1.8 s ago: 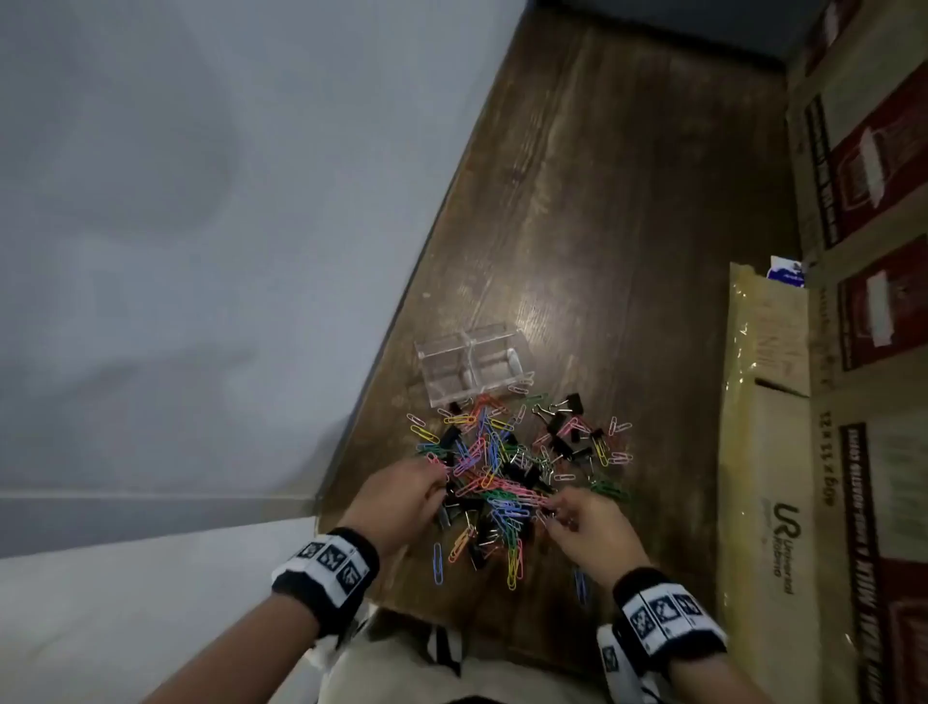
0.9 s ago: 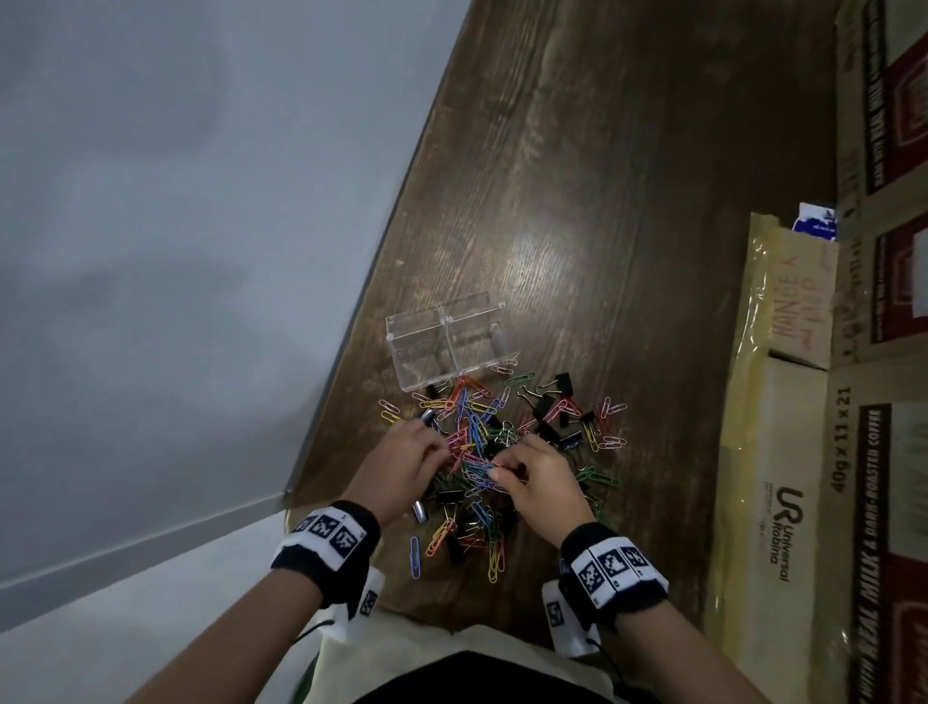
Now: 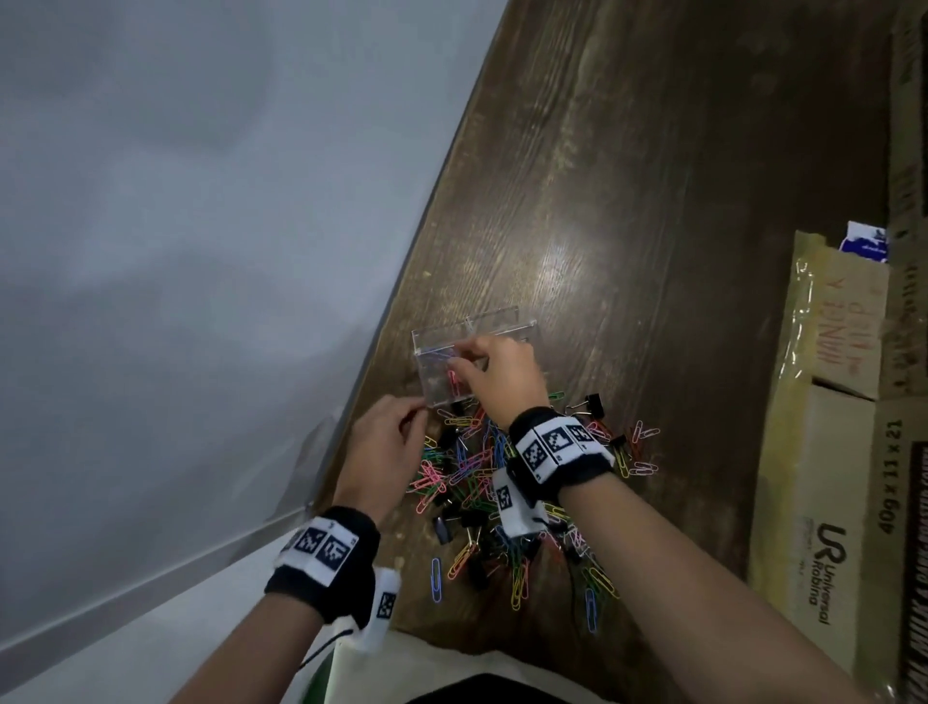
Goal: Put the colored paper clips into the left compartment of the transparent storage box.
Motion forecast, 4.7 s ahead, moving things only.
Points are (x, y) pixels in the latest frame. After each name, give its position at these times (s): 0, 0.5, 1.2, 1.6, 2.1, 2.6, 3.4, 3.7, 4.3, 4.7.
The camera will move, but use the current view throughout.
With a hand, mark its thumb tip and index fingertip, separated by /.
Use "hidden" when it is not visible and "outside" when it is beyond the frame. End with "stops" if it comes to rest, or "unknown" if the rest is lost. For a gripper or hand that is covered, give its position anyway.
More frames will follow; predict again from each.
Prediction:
blue paper clip: (445, 354) (432, 389) (432, 389) hidden hidden hidden hidden hidden hidden hidden
yellow paper clip: hidden hidden hidden hidden hidden hidden (445, 351) (462, 374) stops
yellow paper clip: hidden hidden hidden hidden hidden hidden (486, 410) (457, 336) (443, 318) (443, 318)
left hand: (425, 413)/(429, 399) (488, 471)/(478, 459) (455, 441)/(456, 450) (441, 357)/(445, 357) (413, 458)/(415, 425) (421, 457)/(421, 453) (431, 366)/(435, 355) (421, 425)/(426, 411) (467, 434)/(463, 430) (406, 345)/(409, 342)
right hand: (450, 357)/(453, 348) (505, 462)/(511, 448) (496, 444)/(501, 449) (486, 386)/(486, 393) (465, 359)/(465, 350) (480, 487)/(485, 453) (481, 423)/(480, 415) (446, 343)/(452, 325) (489, 444)/(481, 423) (490, 439)/(481, 417)

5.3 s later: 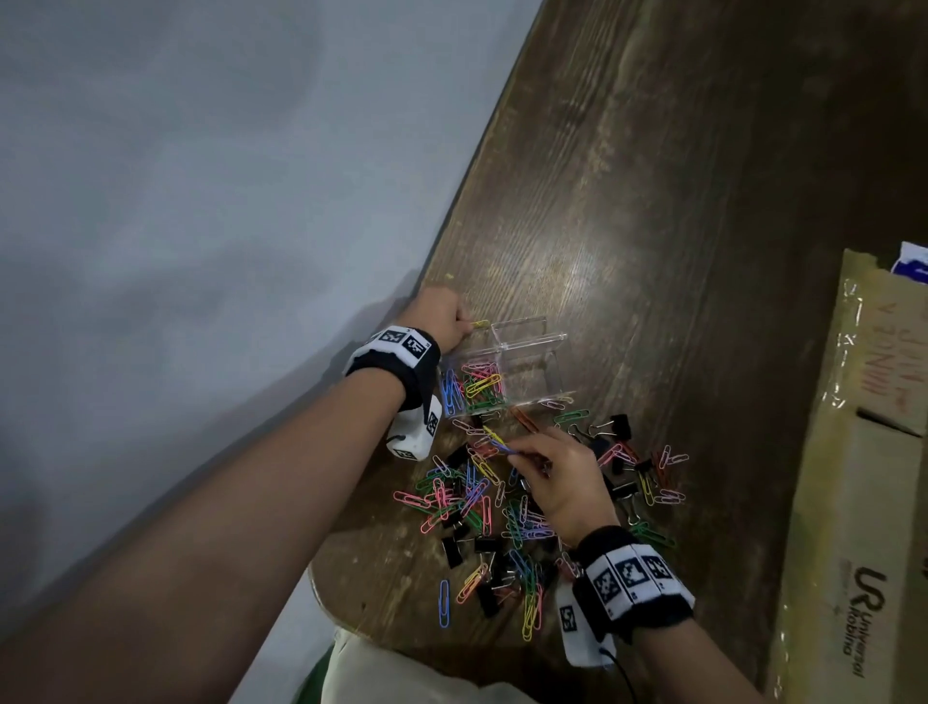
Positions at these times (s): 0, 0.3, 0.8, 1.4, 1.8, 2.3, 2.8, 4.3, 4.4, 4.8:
left hand: (468, 327)/(460, 335) (464, 327)/(466, 327) (447, 415)/(451, 408) (438, 505)/(429, 483) (427, 517)/(420, 493) (444, 491)/(438, 463) (441, 486)/(435, 480) (416, 513)/(423, 516) (418, 509)/(423, 510) (427, 515)/(422, 500)
right hand: (513, 459)/(507, 450) (514, 459)/(511, 451) (494, 382)/(493, 366) (487, 472)/(485, 444) (501, 470)/(498, 472) (481, 463)/(480, 439) (498, 464)/(500, 467) (488, 467)/(489, 432) (489, 466)/(487, 448) (510, 471)/(504, 477)

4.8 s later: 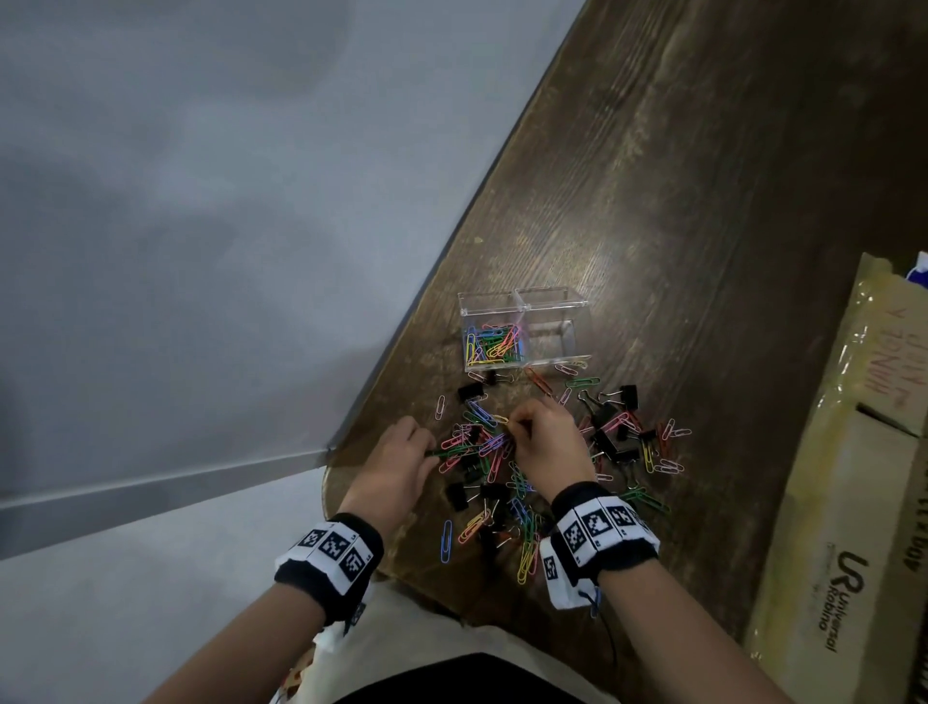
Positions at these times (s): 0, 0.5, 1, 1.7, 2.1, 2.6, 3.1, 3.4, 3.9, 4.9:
pink and yellow paper clips: hidden (490, 449) (510, 444) (507, 331) (518, 341) (516, 340) hidden hidden hidden hidden
pink paper clips: hidden hidden hidden hidden hidden hidden (451, 445) (442, 437) (478, 351) hidden
left hand: (439, 458)/(435, 445) (418, 458)/(428, 453) (427, 450)/(433, 450) (483, 321)/(482, 310) (475, 327)/(484, 316) (461, 442)/(464, 416) (459, 455)/(455, 431) (442, 443)/(447, 434) (472, 358)/(479, 344) (436, 440)/(437, 444)
right hand: (521, 427)/(515, 431) (502, 449)/(502, 436) (517, 445)/(516, 443) (516, 335)/(516, 341) (525, 353)/(522, 334) (498, 460)/(506, 422) (491, 429)/(492, 415) (504, 424)/(503, 430) (518, 373)/(516, 376) (506, 441)/(511, 438)

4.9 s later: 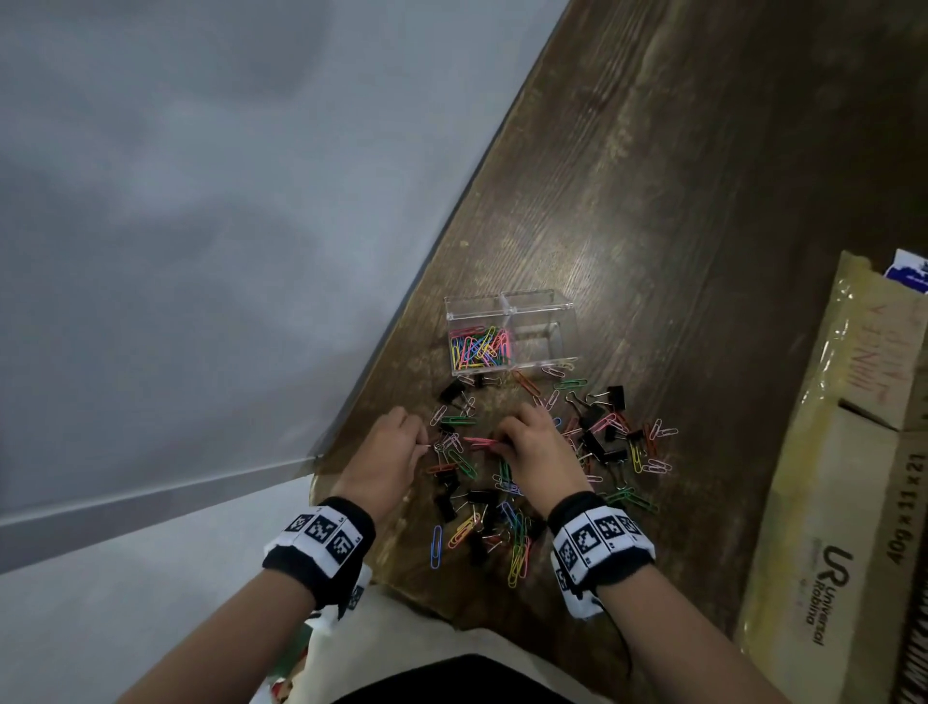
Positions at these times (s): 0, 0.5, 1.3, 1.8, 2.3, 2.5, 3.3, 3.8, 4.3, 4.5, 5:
pinkish-red paper clips: (480, 443) (517, 431) (491, 343) hidden hidden hidden hidden hidden hidden hidden hidden
large black binder clip: (451, 392) (451, 392) (451, 392) (451, 392) (451, 392) (456, 388) (412, 388) stops
small black binder clip: hidden hidden hidden hidden hidden hidden (454, 428) (456, 429) (428, 412) hidden hidden
green paper clip: hidden hidden hidden hidden hidden hidden (469, 415) (475, 421) (485, 432) (491, 429) (485, 329)
left hand: (424, 445)/(425, 449) (492, 458)/(494, 435) (473, 359)/(472, 364) (453, 372)/(456, 371) (442, 416)/(438, 419) (449, 408)/(447, 411) (434, 425)/(428, 430) (458, 438)/(445, 434) (424, 418)/(419, 428) (428, 424)/(424, 425) (430, 446)/(441, 438)
right hand: (495, 445)/(500, 441) (527, 439)/(527, 441) (498, 336)/(501, 336) (514, 349)/(511, 338) (489, 407)/(468, 378) (499, 417)/(483, 385) (490, 423)/(487, 416) (495, 426)/(493, 421) (503, 433)/(499, 435) (509, 435)/(504, 436) (494, 335)/(493, 334)

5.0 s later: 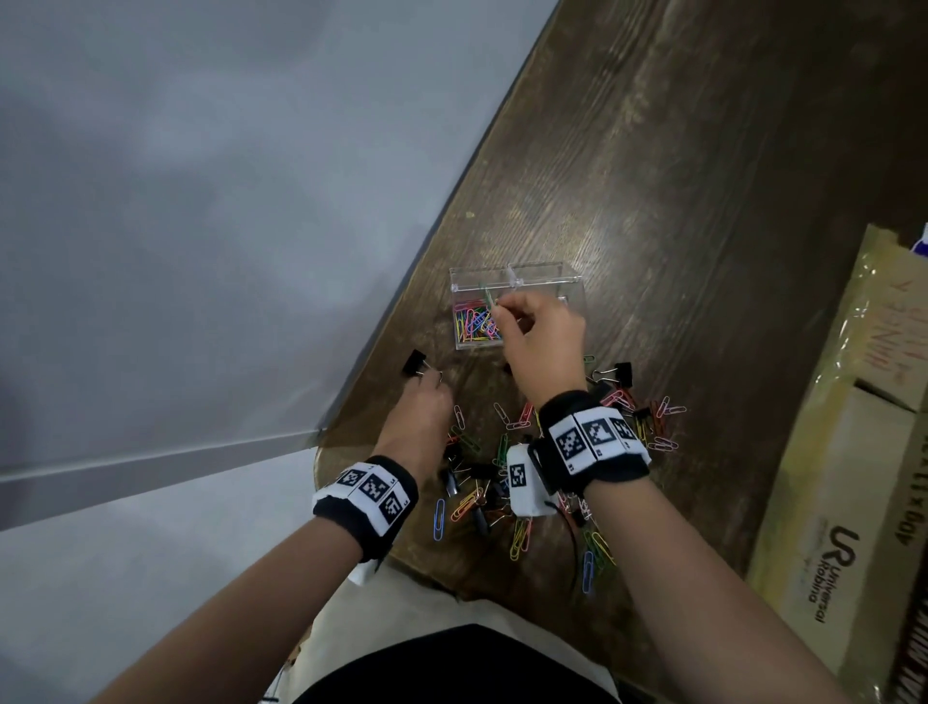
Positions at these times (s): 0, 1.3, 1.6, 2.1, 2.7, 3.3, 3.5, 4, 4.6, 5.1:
red paper clips: hidden hidden hidden hidden hidden (513, 425) (511, 428) (507, 435) (496, 399) (493, 313)
left hand: (433, 420)/(444, 413) (492, 315)/(496, 310) (468, 417)/(469, 402) (477, 380)/(473, 385) (475, 424)/(473, 406) (467, 433)/(468, 421) (465, 430)/(465, 428) (498, 442)/(497, 424) (486, 406)/(489, 408) (471, 330)/(469, 313)
right hand: (499, 308)/(498, 307) (510, 319)/(510, 317) (538, 378)/(542, 361) (538, 379)/(537, 383) (574, 349)/(568, 341) (539, 401)/(527, 378) (513, 424)/(514, 388) (513, 439)/(513, 429) (514, 399)/(509, 394) (521, 326)/(518, 315)

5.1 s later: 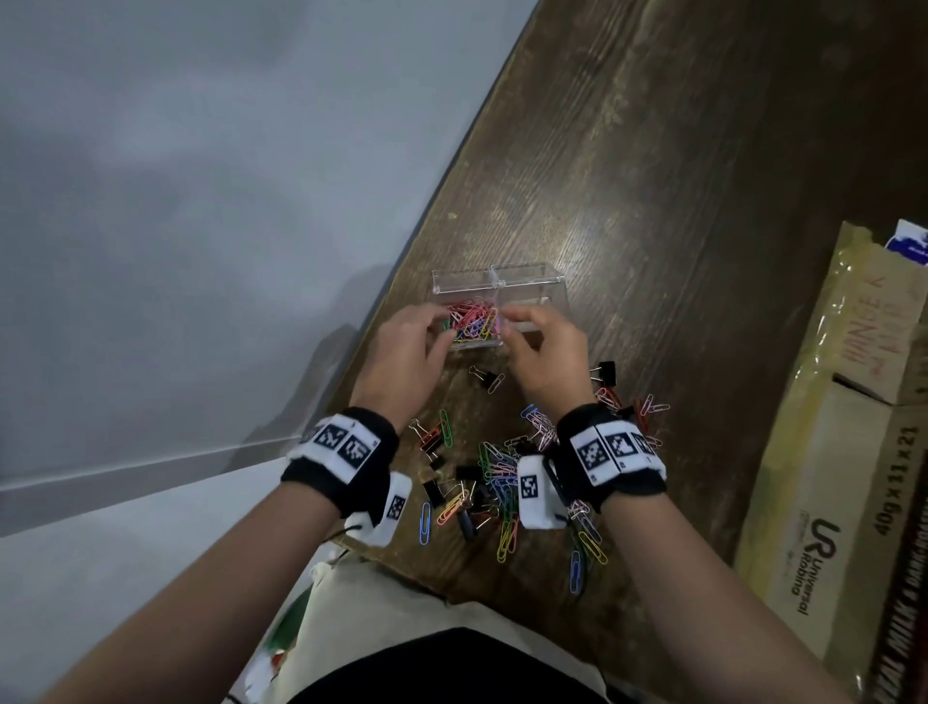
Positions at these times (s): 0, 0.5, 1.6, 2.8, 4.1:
blue and purple paper clips: hidden hidden hidden (516, 450) (488, 314)
left hand: (453, 332)/(452, 315) (447, 423)/(444, 418) (454, 349)/(451, 344) (467, 446)/(471, 424) (458, 326)/(456, 323)
right hand: (504, 327)/(501, 316) (508, 392)/(499, 375) (498, 339)/(499, 347) (536, 468)/(533, 432) (488, 324)/(488, 321)

